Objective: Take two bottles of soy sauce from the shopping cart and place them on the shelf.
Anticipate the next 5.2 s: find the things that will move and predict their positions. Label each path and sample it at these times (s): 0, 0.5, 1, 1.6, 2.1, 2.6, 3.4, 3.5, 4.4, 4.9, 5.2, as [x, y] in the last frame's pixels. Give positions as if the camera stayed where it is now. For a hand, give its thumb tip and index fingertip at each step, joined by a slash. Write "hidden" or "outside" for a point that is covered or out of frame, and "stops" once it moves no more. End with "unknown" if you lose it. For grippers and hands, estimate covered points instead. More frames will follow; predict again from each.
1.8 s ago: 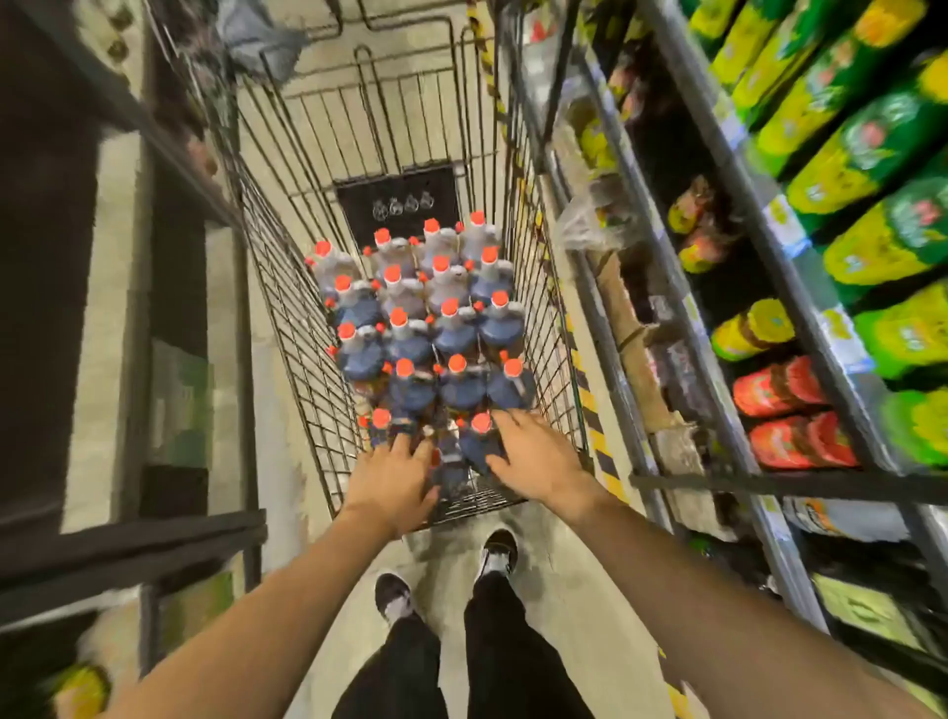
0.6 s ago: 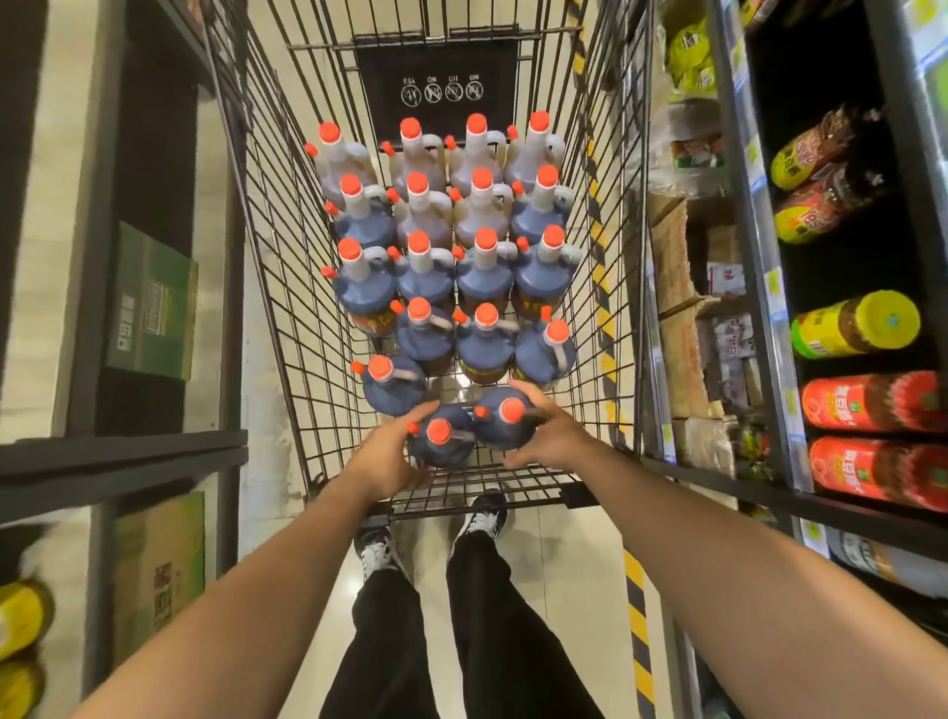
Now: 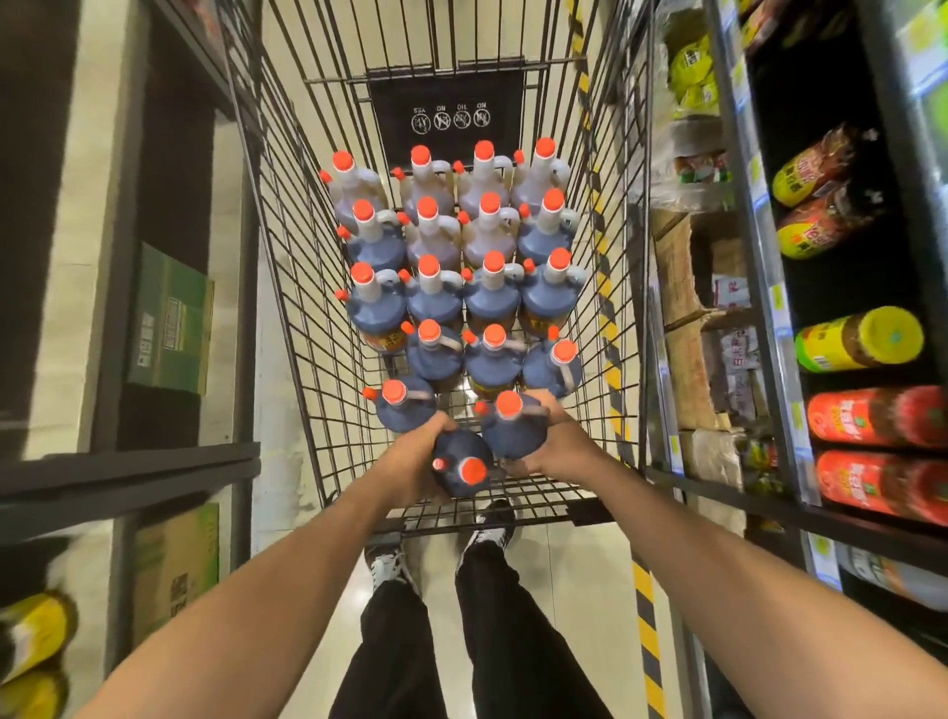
dark soy sauce bottle with red label: [462, 463] [447, 430] [257, 580] outside hidden hidden hidden hidden hidden hidden hidden
dark soy sauce bottle with red label: [514, 424] [537, 420] [393, 670] hidden hidden hidden hidden hidden hidden hidden hidden
left hand: [448, 493]/[450, 461] [452, 483]/[428, 419] [246, 579]/[263, 513] outside unknown
right hand: [506, 474]/[511, 409] [502, 476]/[534, 407] outside/[477, 561] outside unknown

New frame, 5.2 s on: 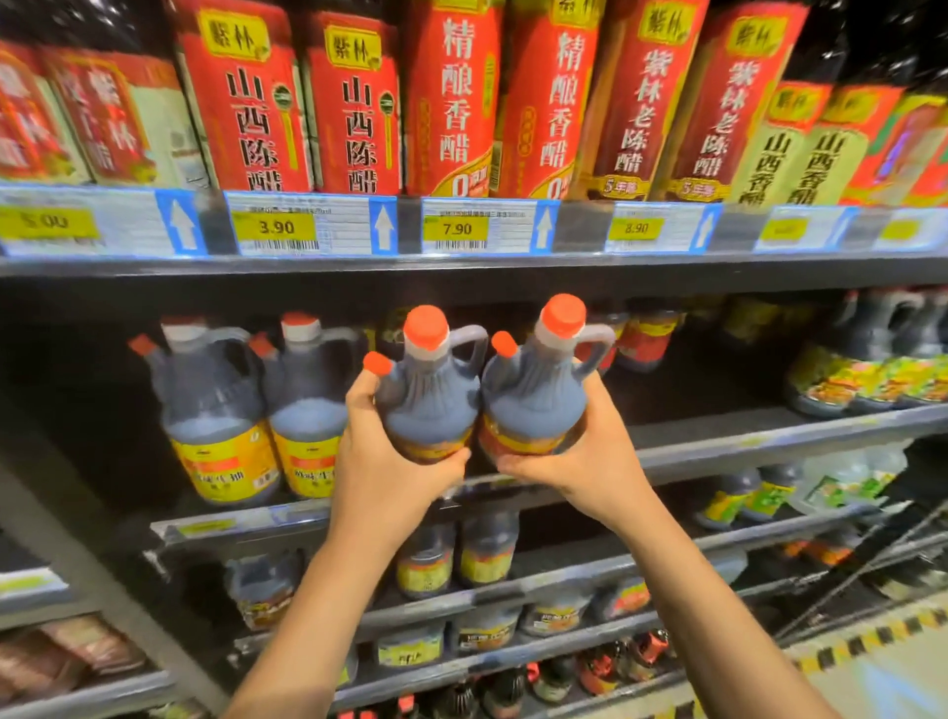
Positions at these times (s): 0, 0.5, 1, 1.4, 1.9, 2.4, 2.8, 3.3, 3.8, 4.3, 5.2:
left hand: [469, 454]/[386, 370] [470, 455]/[412, 405] [470, 456]/[398, 405] [469, 465]/[376, 399] [481, 571]/[430, 521] outside outside unknown
right hand: [508, 457]/[541, 370] [503, 458]/[533, 388] [494, 461]/[533, 410] [502, 467]/[532, 415] [512, 586]/[521, 503] outside outside unknown

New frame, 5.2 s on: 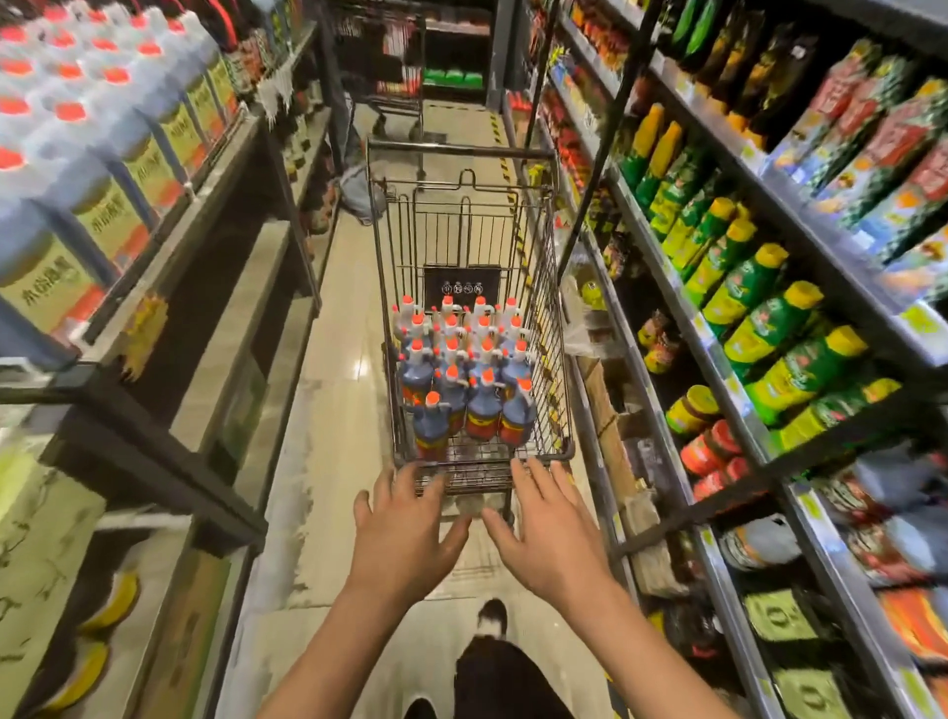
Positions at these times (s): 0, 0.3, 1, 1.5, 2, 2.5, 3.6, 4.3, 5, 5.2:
dark soy sauce bottle with red label: [431, 427] [431, 427] [428, 410] [444, 425] [462, 434] [454, 452] [504, 355] outside hidden hidden
dark soy sauce bottle with red label: [518, 414] [518, 414] [514, 401] [513, 427] [502, 435] [496, 450] [562, 372] outside hidden hidden
left hand: [468, 518]/[441, 482] [482, 430]/[459, 412] [446, 410]/[436, 394] [458, 410]/[457, 409] [479, 423]/[477, 409] [463, 460]/[452, 422] [509, 354]/[509, 326] outside unknown
right hand: [486, 502]/[518, 448] [498, 417]/[520, 388] [511, 391]/[518, 387] [519, 420]/[512, 411] [496, 434]/[503, 416] [481, 455]/[499, 429] [546, 353]/[574, 356] outside unknown

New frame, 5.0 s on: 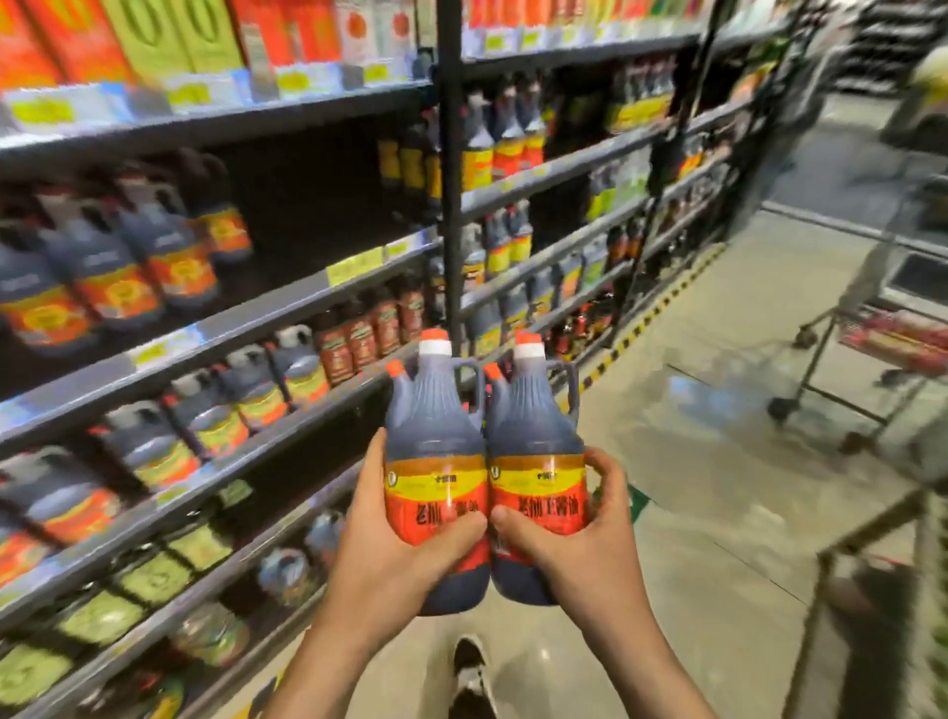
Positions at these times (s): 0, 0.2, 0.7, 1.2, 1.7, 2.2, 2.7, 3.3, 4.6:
dark soy sauce bottle with red label: [436, 482] [519, 403] [582, 278] [577, 233] [596, 164] [577, 123] [574, 116] [548, 132] [541, 134]
dark soy sauce bottle with red label: [535, 479] [598, 410] [647, 271] [629, 221] [635, 156] [609, 120] [601, 105] [572, 120] [560, 126]
left hand: [485, 526]/[425, 419] [559, 452]/[514, 346] [604, 304]/[581, 239] [602, 248]/[576, 204] [628, 171]/[588, 142] [605, 136]/[574, 101] [593, 132]/[577, 91] [574, 141]/[547, 123] [583, 195]/[563, 200]
right hand: [496, 527]/[560, 452] [562, 443]/[621, 393] [616, 292]/[667, 263] [610, 237]/[642, 213] [627, 170]/[644, 147] [608, 131]/[605, 120] [589, 132]/[601, 97] [575, 141]/[574, 116] [590, 184]/[574, 185]

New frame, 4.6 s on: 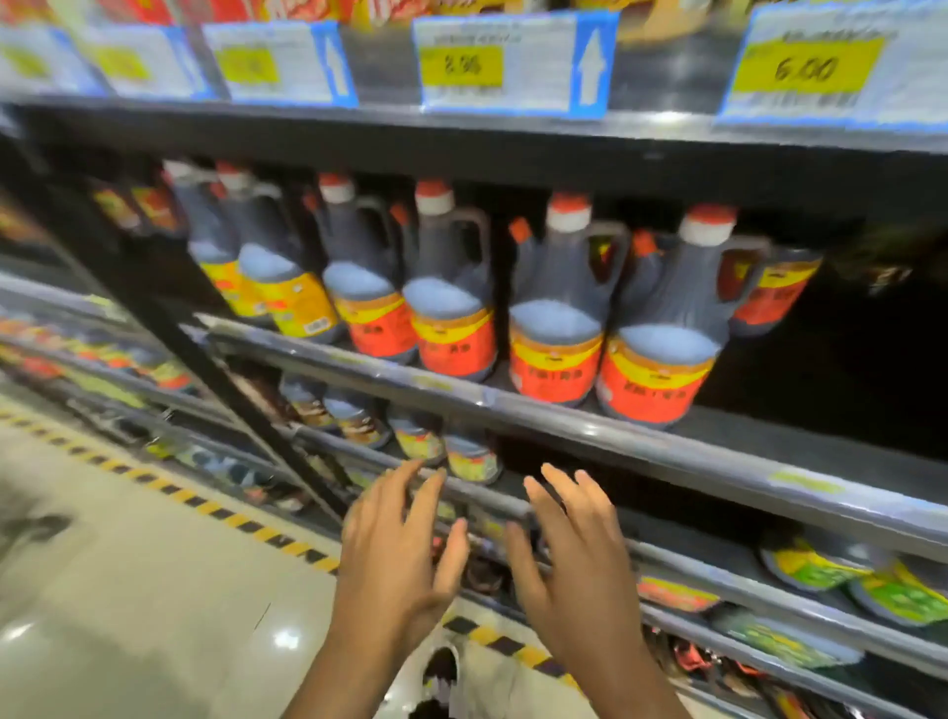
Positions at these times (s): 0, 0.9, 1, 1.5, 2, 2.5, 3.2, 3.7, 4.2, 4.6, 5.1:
left hand: [460, 525]/[440, 483] outside outside outside outside outside outside outside outside outside outside
right hand: [515, 527]/[530, 484] outside outside outside outside outside outside outside outside outside outside

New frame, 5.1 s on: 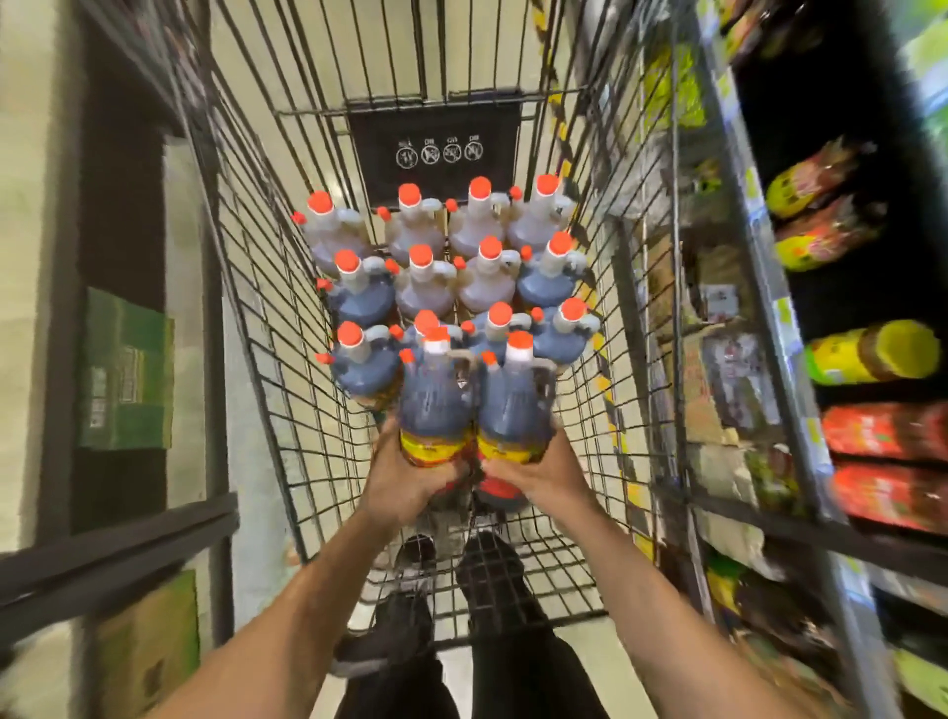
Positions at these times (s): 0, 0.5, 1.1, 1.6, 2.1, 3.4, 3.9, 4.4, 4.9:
dark soy sauce bottle with red label: [436, 412] [412, 617] hidden hidden hidden hidden hidden hidden hidden
dark soy sauce bottle with red label: [514, 415] [613, 708] hidden hidden hidden hidden hidden hidden hidden
left hand: [470, 472]/[452, 422] outside/[395, 604] unknown
right hand: [476, 470]/[516, 413] outside/[601, 663] unknown

